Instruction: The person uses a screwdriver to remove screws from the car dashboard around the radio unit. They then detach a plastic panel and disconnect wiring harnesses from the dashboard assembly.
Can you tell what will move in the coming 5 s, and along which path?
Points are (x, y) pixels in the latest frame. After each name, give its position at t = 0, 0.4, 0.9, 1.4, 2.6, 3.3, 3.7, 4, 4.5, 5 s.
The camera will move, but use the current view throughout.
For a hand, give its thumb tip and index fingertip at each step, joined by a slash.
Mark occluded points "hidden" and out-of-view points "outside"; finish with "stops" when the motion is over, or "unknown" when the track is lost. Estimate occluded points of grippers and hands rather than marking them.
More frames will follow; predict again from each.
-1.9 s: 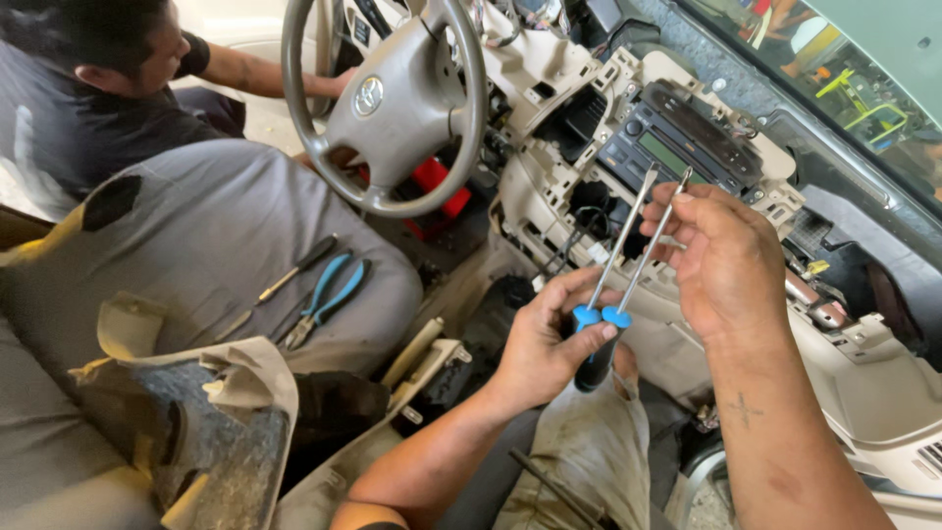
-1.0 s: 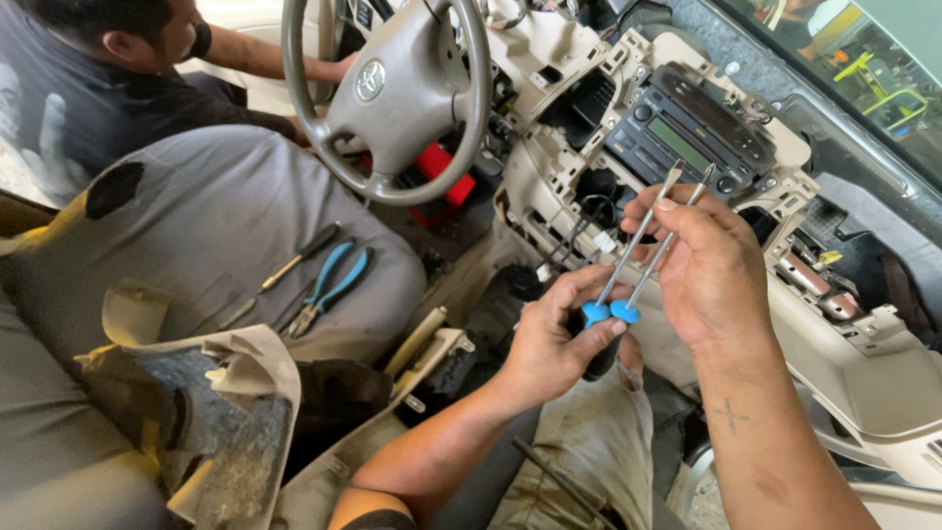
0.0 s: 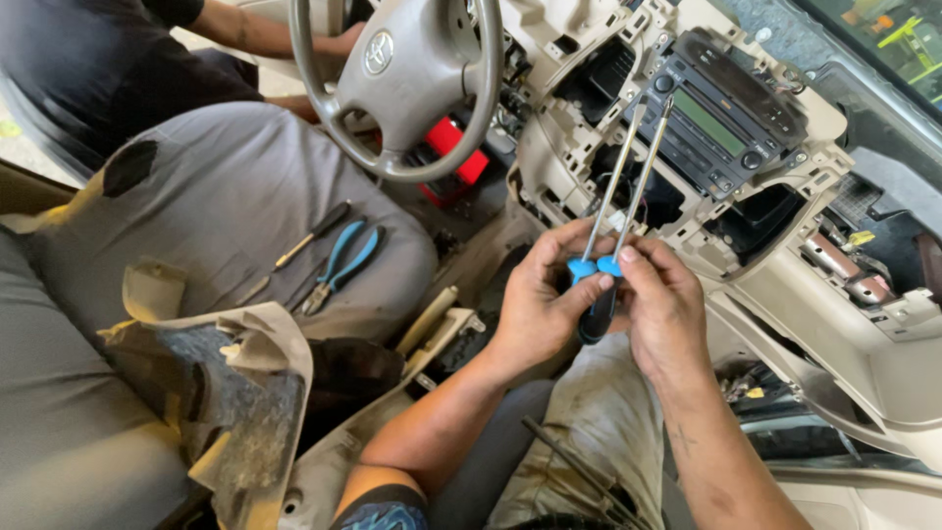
blue and black flathead screwdriver: (593, 240) (592, 238) (566, 229) (568, 231) (567, 235) (567, 234) (570, 235) (569, 236) (575, 232) (664, 188)
blue and black Phillips screwdriver: (615, 252) (617, 253) (622, 280) (620, 277) (621, 278) (620, 279) (620, 280) (620, 280) (629, 281) (730, 265)
left hand: (608, 280)/(596, 225) (603, 275)/(591, 221) (565, 250)/(584, 245) (558, 249)/(588, 262) (559, 249)/(588, 273) (561, 252)/(587, 274) (562, 252)/(589, 274) (561, 253)/(589, 275) (576, 241)/(581, 251) (654, 202)/(668, 215)
right hand: (632, 251)/(617, 241) (631, 236)/(617, 233) (635, 267)/(615, 270) (636, 265)/(612, 270) (636, 271)/(609, 270) (636, 267)/(608, 270) (637, 269)/(609, 271) (636, 271)/(610, 272) (645, 267)/(616, 270) (746, 256)/(712, 253)

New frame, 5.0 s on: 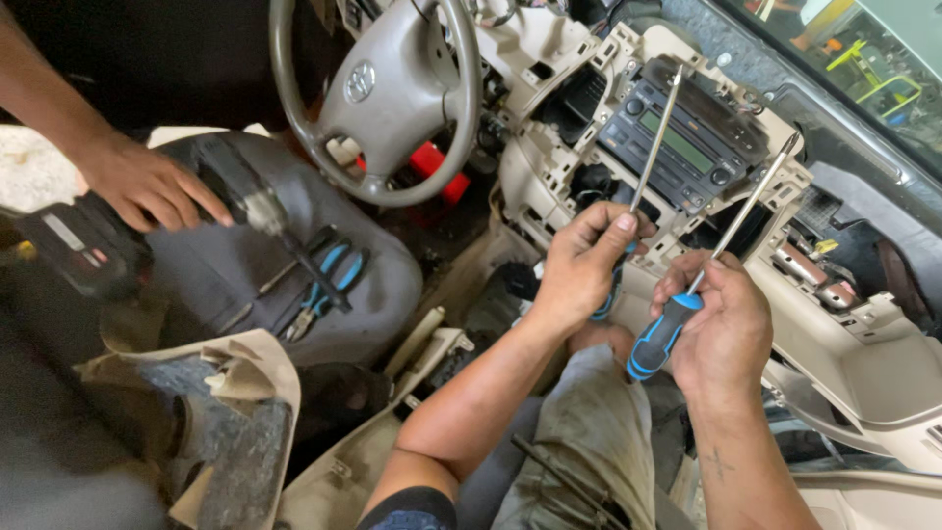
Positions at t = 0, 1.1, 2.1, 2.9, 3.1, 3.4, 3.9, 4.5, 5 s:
blue and black flathead screwdriver: (636, 203) hidden (583, 305) (384, 302) hidden hidden hidden hidden hidden
blue and black Phillips screwdriver: (702, 275) (631, 193) (613, 309) (391, 307) hidden hidden hidden hidden hidden
metal T-handle socket wrench: (571, 484) (571, 484) (571, 484) (571, 484) (571, 484) (580, 500) (594, 525) (853, 433) (727, 448)
left hand: (627, 217)/(641, 229) (618, 173)/(649, 179) (607, 276)/(609, 274) (389, 330)/(377, 306) (371, 309)/(362, 296) (403, 272)/(363, 244) (483, 482)/(487, 456) (828, 389)/(832, 365) (794, 398)/(782, 387)
right hand: (717, 266)/(684, 265) (626, 271)/(671, 247) (649, 258)/(617, 255) (650, 378)/(630, 360) (629, 381)/(615, 361) (548, 483)/(551, 456) outside/(570, 503) (784, 468)/(778, 471) (671, 500)/(662, 516)

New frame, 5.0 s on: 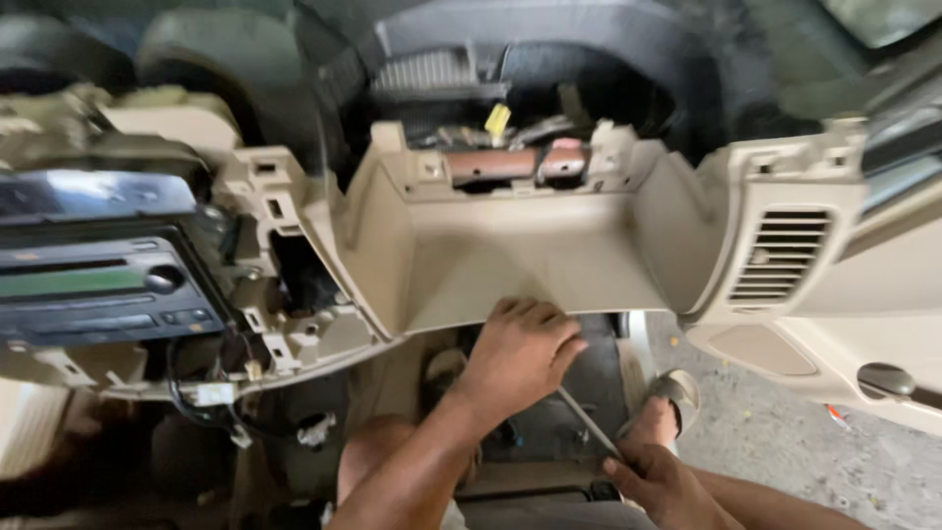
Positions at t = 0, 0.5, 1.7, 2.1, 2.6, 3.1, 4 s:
metal T-handle socket wrench: (589, 424) (579, 422) (472, 480) (400, 455) (323, 443) (327, 396) (539, 364)
left hand: (594, 345)/(578, 336) (528, 355)/(517, 339) (337, 291)/(341, 284) (329, 275)/(343, 268) (376, 254)/(379, 234) (368, 249)/(362, 226) outside
right hand: (607, 456)/(613, 472) (591, 445)/(593, 442) outside/(533, 482) (487, 499)/(465, 457) (418, 478)/(393, 442) (393, 386)/(395, 364) (547, 374)/(538, 350)

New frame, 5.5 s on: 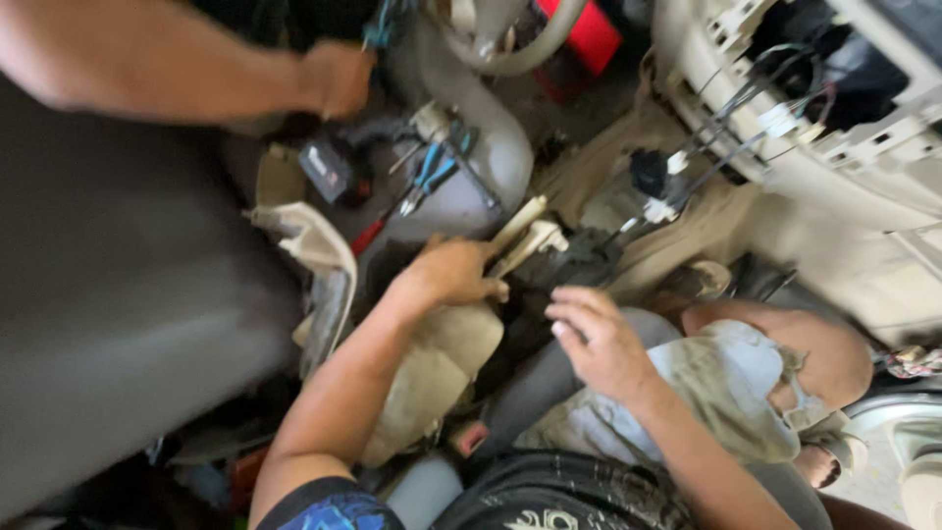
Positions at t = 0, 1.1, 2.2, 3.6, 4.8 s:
beige plastic switch panel: hidden hidden (552, 136) (686, 214) (642, 127)
left hand: (503, 289)/(487, 251) (575, 151)/(549, 150) (530, 98)/(524, 106) (615, 162)/(616, 153) (650, 117)/(610, 113)
right hand: (558, 326)/(552, 311) (699, 289)/(685, 279) (628, 266)/(614, 264) (738, 259)/(748, 238) (736, 240)/(729, 231)

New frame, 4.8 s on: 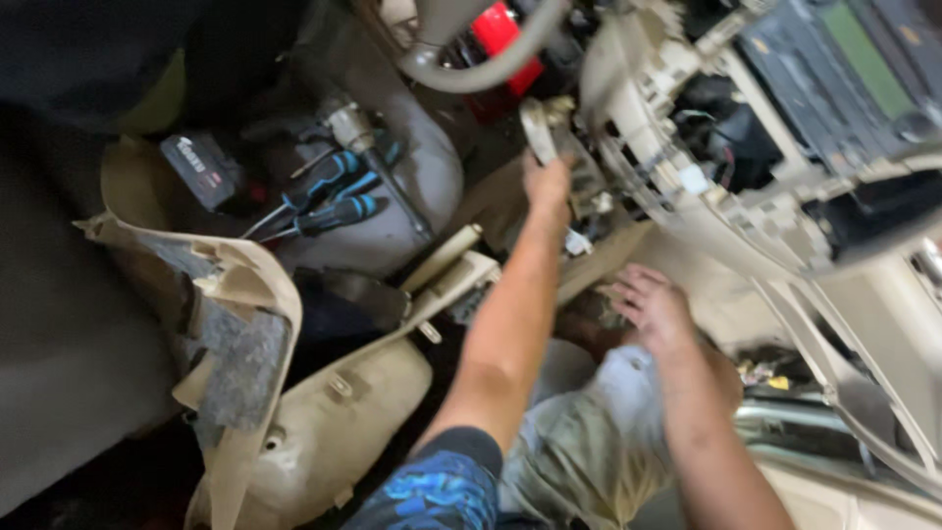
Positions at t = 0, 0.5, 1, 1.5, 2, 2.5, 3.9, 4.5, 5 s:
beige plastic switch panel: (562, 159) (569, 201) (582, 211) (588, 196) (589, 216) (591, 220) (586, 226) (587, 223) (573, 203)
left hand: (571, 152)/(533, 140) (550, 191)/(553, 183) (576, 204)/(569, 190) (581, 193)/(557, 188) (577, 192)/(574, 191) (582, 198)/(580, 190) (591, 209)/(577, 192) (597, 211)/(570, 174) (582, 195)/(551, 175)
right hand: (637, 273)/(630, 264) (625, 190)/(648, 170) (629, 150)/(620, 152) (628, 173)/(628, 162) (631, 164)/(632, 158) (626, 163)/(626, 159) (621, 177)/(623, 168) (614, 186)/(624, 163) (644, 195)/(650, 195)

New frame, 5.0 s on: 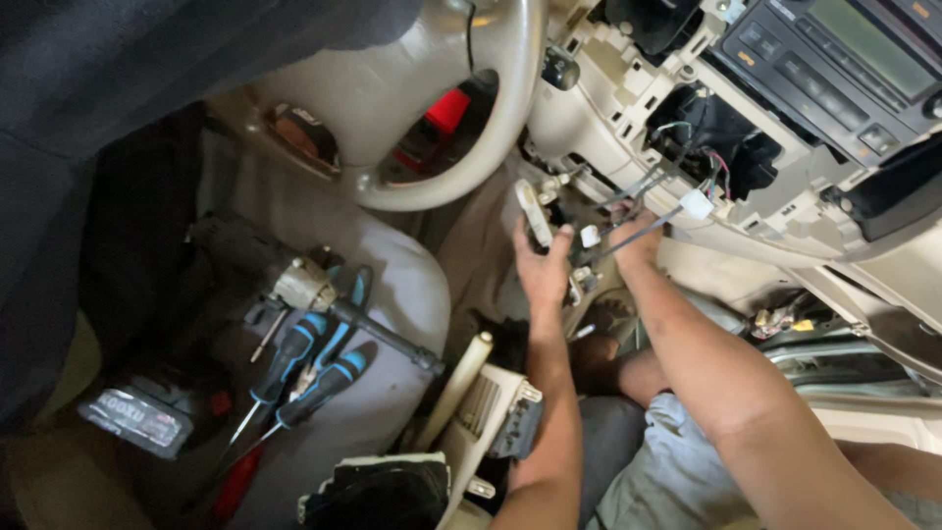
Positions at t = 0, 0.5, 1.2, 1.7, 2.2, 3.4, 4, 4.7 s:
beige plastic switch panel: (556, 238) (568, 246) (554, 236) (552, 229) (554, 231) (554, 230) (560, 237) (526, 258)
black control dial with cable: hidden hidden (679, 328) (654, 338) (609, 307) hidden hidden hidden
left hand: (565, 230)/(522, 214) (563, 243)/(538, 216) (563, 231)/(526, 214) (562, 240)/(526, 207) (563, 241)/(529, 208) (561, 239)/(528, 209) (550, 229)/(538, 216) (498, 243)/(514, 238)
right hand: (620, 199)/(625, 197) (606, 179)/(588, 193) (738, 228)/(684, 282) (632, 277)/(623, 271) (632, 261)/(613, 250) (734, 244)/(749, 233) (602, 181)/(617, 181) (566, 204)/(558, 193)

